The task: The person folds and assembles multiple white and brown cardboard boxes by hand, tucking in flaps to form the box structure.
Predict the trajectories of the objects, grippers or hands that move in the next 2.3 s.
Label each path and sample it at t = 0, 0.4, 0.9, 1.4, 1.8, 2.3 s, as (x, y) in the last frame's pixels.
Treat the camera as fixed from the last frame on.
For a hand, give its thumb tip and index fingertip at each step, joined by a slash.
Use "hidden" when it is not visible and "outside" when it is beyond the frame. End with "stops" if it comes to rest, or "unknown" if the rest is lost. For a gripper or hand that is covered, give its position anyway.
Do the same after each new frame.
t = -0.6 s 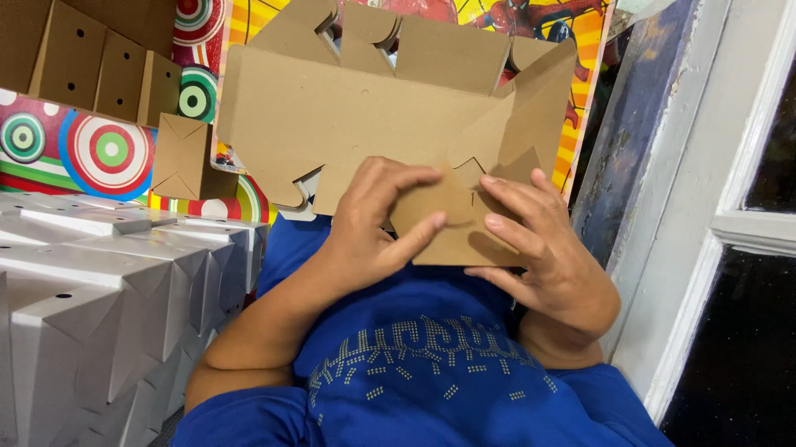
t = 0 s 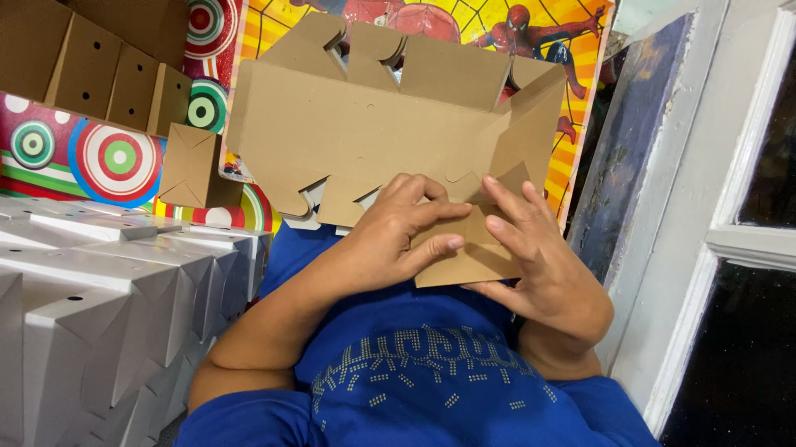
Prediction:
left hand: (459, 243)/(471, 204) (439, 200)/(449, 170) (449, 200)/(456, 188) (453, 210)/(467, 192) (453, 209)/(459, 170) (408, 176)/(343, 100)
right hand: (470, 284)/(483, 223) (472, 272)/(507, 223) (469, 274)/(520, 233) (468, 274)/(513, 229) (470, 269)/(502, 220) (483, 260)/(537, 210)

